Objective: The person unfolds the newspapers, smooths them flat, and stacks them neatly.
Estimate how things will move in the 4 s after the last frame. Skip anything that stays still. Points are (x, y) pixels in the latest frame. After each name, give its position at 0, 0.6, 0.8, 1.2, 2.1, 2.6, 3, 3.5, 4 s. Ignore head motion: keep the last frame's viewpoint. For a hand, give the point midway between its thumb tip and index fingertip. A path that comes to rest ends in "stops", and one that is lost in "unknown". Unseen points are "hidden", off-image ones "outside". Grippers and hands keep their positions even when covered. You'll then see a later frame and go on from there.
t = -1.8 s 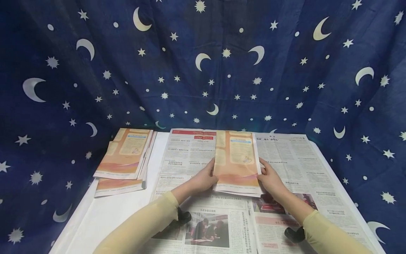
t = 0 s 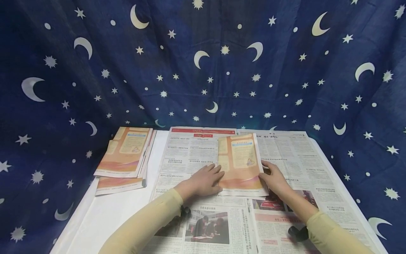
newspaper with orange back page: (241, 164) (241, 164) (241, 162) (232, 157) (219, 166) (216, 165) (217, 166) (218, 167) (223, 170)
left hand: (225, 181) (225, 180) (225, 176) (215, 147) (188, 146) (182, 151) (178, 156) (178, 160) (182, 163)
right hand: (262, 168) (262, 178) (261, 175) (242, 162) (195, 166) (204, 170) (249, 155) (270, 162) (267, 166)

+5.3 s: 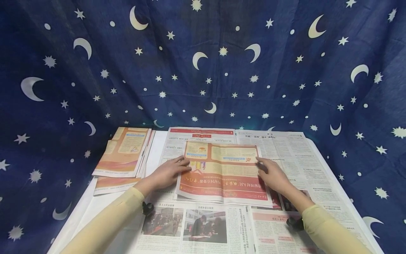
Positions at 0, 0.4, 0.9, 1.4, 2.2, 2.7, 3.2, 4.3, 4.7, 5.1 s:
left hand: (188, 173) (187, 174) (189, 165) (187, 161) (186, 159) (185, 153) (184, 143) (188, 142) (190, 149) (190, 154)
right hand: (259, 166) (249, 183) (263, 168) (266, 162) (260, 155) (259, 153) (263, 146) (263, 154) (266, 155) (267, 159)

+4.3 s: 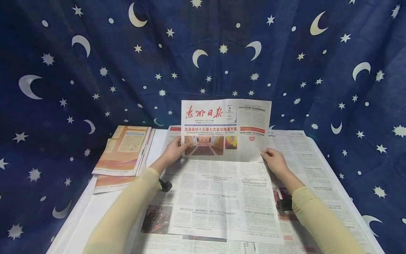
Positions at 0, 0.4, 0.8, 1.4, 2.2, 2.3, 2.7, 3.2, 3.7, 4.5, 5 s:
newspaper with orange back page: (225, 165) (227, 168) (228, 172) (230, 177) (230, 179) (231, 179) (233, 180) (233, 181) (232, 181) (232, 181) (233, 187)
left hand: (188, 140) (190, 147) (190, 153) (191, 155) (227, 176) (230, 179) unknown
right hand: (264, 153) (266, 154) (268, 158) (269, 164) (269, 163) (270, 162) (273, 159) (269, 159) (264, 158) (261, 161) (261, 160)

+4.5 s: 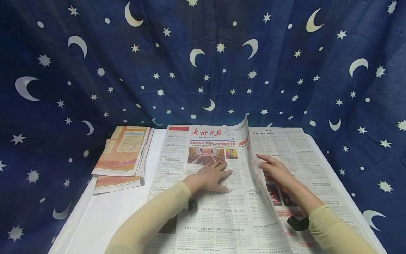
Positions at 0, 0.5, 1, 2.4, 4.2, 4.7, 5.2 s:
newspaper with orange back page: (231, 179) (232, 185) (235, 187) (239, 178) stops
left hand: (233, 180) (241, 156) (244, 158) (195, 137) (158, 158) (160, 161) (159, 162)
right hand: (260, 159) (260, 158) (259, 158) (298, 160) (339, 168) unknown

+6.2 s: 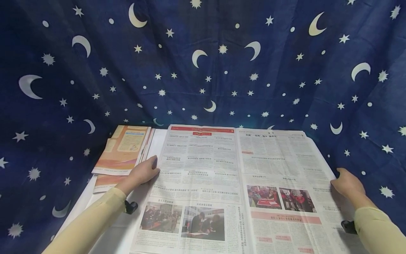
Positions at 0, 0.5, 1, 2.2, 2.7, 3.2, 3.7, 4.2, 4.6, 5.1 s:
newspaper with orange back page: (124, 150) (124, 150) (124, 150) (126, 150) (126, 150) (128, 148) (138, 140) (163, 145) (182, 151) (205, 156)
left hand: (157, 163) (147, 154) (133, 149) (103, 159) (102, 160) (104, 157) (113, 150) (138, 152) (159, 156) (185, 157)
right hand: (342, 177) (345, 164) (284, 146) (160, 161) (154, 164) (156, 164) (161, 156) (182, 147) (202, 151) (226, 154)

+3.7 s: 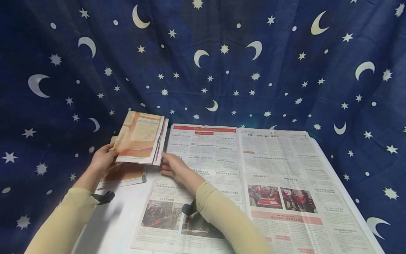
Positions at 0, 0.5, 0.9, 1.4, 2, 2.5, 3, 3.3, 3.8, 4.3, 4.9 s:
newspaper with orange back page: (140, 138) (164, 143) (183, 149) (206, 155) (228, 162) (231, 167) (230, 167) (230, 167) (230, 167) (228, 167) (225, 163)
left hand: (116, 148) (140, 151) (161, 155) (187, 156) (207, 161) (213, 163) (210, 166) (213, 169) (212, 173) (212, 175) (211, 165)
right hand: (163, 155) (184, 146) (203, 150) (227, 153) (249, 160) (252, 163) (251, 164) (254, 162) (254, 167) (250, 174) (242, 173)

